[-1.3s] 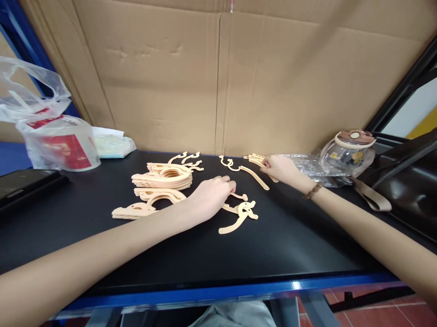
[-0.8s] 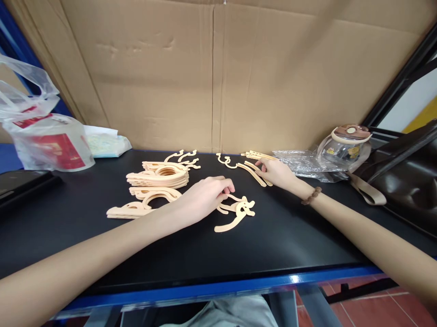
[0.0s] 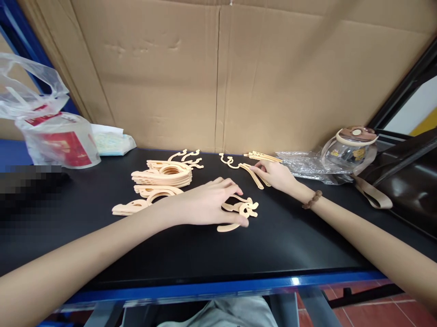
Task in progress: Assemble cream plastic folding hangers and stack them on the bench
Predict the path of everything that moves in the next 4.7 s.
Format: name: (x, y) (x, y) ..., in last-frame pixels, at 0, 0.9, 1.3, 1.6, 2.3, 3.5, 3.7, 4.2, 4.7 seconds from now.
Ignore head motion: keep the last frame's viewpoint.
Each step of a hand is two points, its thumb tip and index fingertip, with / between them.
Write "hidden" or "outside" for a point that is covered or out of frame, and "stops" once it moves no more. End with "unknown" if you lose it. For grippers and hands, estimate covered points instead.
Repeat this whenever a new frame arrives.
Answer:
cream hanger arm: (253, 175) (234, 190) (241, 190) (240, 186) (238, 184) (240, 184) (240, 184) (243, 181) (230, 162)
cream hanger arm: (259, 174) (236, 186) (242, 186) (241, 182) stops
left hand: (245, 219)/(244, 199) (229, 191)/(232, 188) (227, 188)/(227, 189) (225, 184)/(226, 184) (226, 182)/(223, 182) (219, 183)/(219, 182) (218, 182)/(218, 185) (228, 172)/(228, 177) (241, 166)/(229, 163)
right hand: (251, 168)/(256, 172) (244, 192)/(244, 187) (254, 194)/(253, 193) (253, 188)/(254, 190) (251, 184)/(250, 185) (257, 179)/(259, 181) (257, 191)/(259, 187) (264, 182)/(265, 187) (246, 209)/(241, 200)

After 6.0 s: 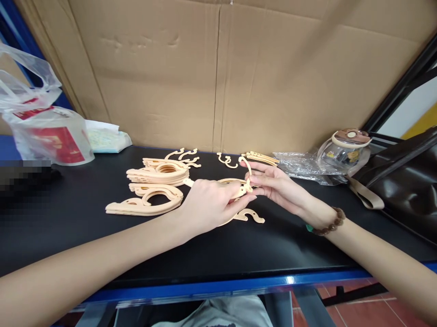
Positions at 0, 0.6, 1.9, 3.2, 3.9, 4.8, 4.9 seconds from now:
cream hanger arm: (229, 183) (219, 196) (208, 180) (206, 190) (211, 190) (222, 167) (223, 166)
cream hanger arm: (239, 180) (239, 180) (243, 176) (248, 181) (251, 183) (257, 162) (258, 162)
cream hanger hook: (246, 164) (240, 177) (220, 145) (233, 153) (237, 149) (235, 135) (237, 135)
left hand: (253, 197)/(233, 199) (253, 209)/(224, 215) (226, 167)/(225, 173) (236, 172)/(241, 178) (237, 178)/(241, 183) (225, 173)/(231, 168) (223, 173)/(231, 171)
right hand: (249, 180)/(241, 165) (244, 194)/(235, 177) (254, 175)/(253, 185) (255, 179)/(257, 187) (256, 177)/(261, 186) (262, 160)/(266, 174) (264, 159)/(269, 173)

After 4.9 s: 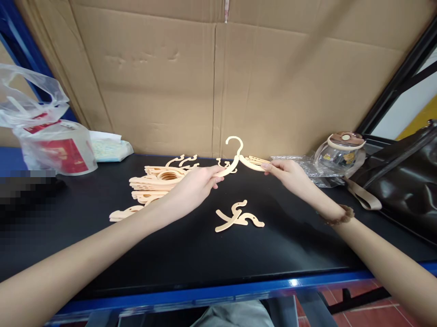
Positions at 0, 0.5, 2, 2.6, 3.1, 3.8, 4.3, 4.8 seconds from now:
cream hanger arm: (223, 172) (226, 175) (249, 181) (248, 185) (247, 184) (245, 185) (246, 187) (244, 190)
cream hanger arm: (255, 167) (256, 174) (306, 192) (303, 192) hidden hidden hidden hidden
cream hanger hook: (236, 141) (239, 149) (276, 157) (273, 157) (271, 160) (266, 165) stops
cream notched hanger end piece: (233, 218) (233, 218) (234, 204) (223, 181) (225, 187) (222, 186) (224, 187) (223, 191)
left hand: (223, 178)/(230, 176) (220, 179)/(222, 180) (230, 202)/(231, 204) (236, 183)/(214, 195) (231, 185)/(217, 198) (238, 190)/(216, 198) (239, 190)/(220, 197) (237, 192)/(218, 202)
right hand: (262, 163)/(268, 177) (262, 172)/(261, 170) (252, 182)/(248, 183) (249, 189)/(243, 186) (249, 189)/(241, 186) (248, 191)/(239, 190) (248, 194)/(237, 191) (248, 195)/(236, 192)

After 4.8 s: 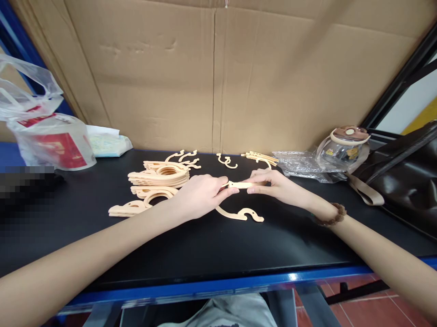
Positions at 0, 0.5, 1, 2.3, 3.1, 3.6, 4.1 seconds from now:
cream hanger arm: (244, 185) (242, 188) (244, 176) (231, 190) (233, 184) (222, 185) hidden
cream hanger arm: hidden (301, 190) hidden (248, 167) hidden hidden (239, 198)
cream hanger hook: (264, 162) (256, 172) (273, 148) (236, 173) (237, 172) (230, 174) (231, 185)
cream notched hanger end piece: (223, 186) (225, 188) (220, 171) hidden (217, 172) (218, 169) hidden
left hand: (237, 188)/(218, 197) (232, 191)/(216, 192) (223, 174)/(220, 176) (215, 176)/(227, 170) (227, 176)/(216, 192) (220, 180)/(220, 183) (226, 189)/(230, 185)
right hand: (248, 191)/(237, 187) (248, 191)/(235, 189) (254, 180)/(253, 175) (246, 197)/(245, 195) (246, 187)/(243, 187) (241, 198)/(235, 197) (242, 197)/(239, 196)

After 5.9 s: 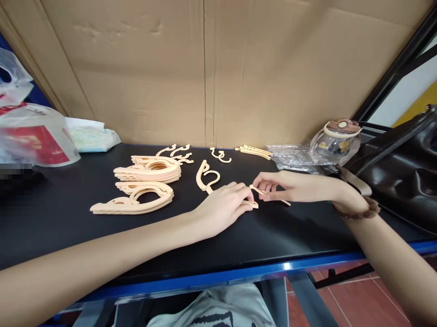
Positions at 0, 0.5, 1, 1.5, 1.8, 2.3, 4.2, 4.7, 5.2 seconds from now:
cream hanger arm: (199, 177) (199, 174) (202, 175) (190, 179) (201, 185) (223, 199) (135, 208) (144, 209) (127, 208)
cream hanger arm: (240, 202) (240, 194) (240, 200) (244, 202) (262, 202) (259, 203) (149, 186) (153, 185) (141, 186)
cream hanger hook: (214, 174) (212, 168) (215, 171) (209, 167) (225, 177) (233, 182) (151, 191) (149, 192) (147, 192)
cream notched hanger end piece: (205, 169) (204, 164) (209, 165) (188, 167) (201, 179) hidden (124, 204) (121, 204) (119, 203)
cream notched hanger end piece: (270, 194) (272, 207) (265, 208) (271, 199) (262, 191) (271, 197) (136, 190) (133, 191) (129, 191)
left hand: (252, 205)/(251, 207) (253, 197)/(248, 197) (253, 202)/(250, 206) (253, 208)/(251, 205) (244, 204)/(257, 204) (213, 187)/(235, 175) (139, 214)/(159, 188) (147, 205)/(141, 213) unknown
right hand: (264, 200)/(254, 195) (269, 205)/(256, 204) (266, 215)/(256, 212) (268, 213)/(256, 208) (275, 194)/(273, 203) (267, 205)/(261, 205) (259, 190)/(250, 182) (258, 192)/(250, 184) (256, 192)/(249, 187)

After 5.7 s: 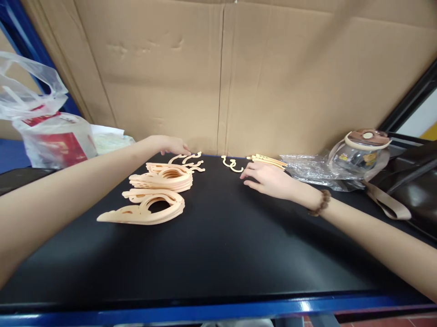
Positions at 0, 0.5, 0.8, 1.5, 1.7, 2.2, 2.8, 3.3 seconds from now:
cream notched hanger end piece: (194, 164) (189, 165) (202, 172) (224, 187) stops
cream notched hanger end piece: (196, 169) (192, 170) (201, 179) (220, 201) stops
cream hanger hook: (235, 168) (234, 168) (234, 168) (233, 168) (235, 167) (241, 202) (250, 208) (250, 207)
left hand: (192, 158)/(190, 156) (178, 162)/(186, 154) (189, 156)/(192, 152) (219, 169)/(228, 165) (218, 168)/(224, 166) (205, 182)/(215, 170) (232, 223)/(238, 221) (239, 216)/(241, 212)
right hand: (246, 182)/(243, 182) (201, 172)/(192, 167) (214, 180)/(212, 182) (238, 172)/(236, 171) (238, 169)/(239, 172) (254, 208)/(249, 212) (267, 174)/(263, 170) (271, 163)/(272, 163)

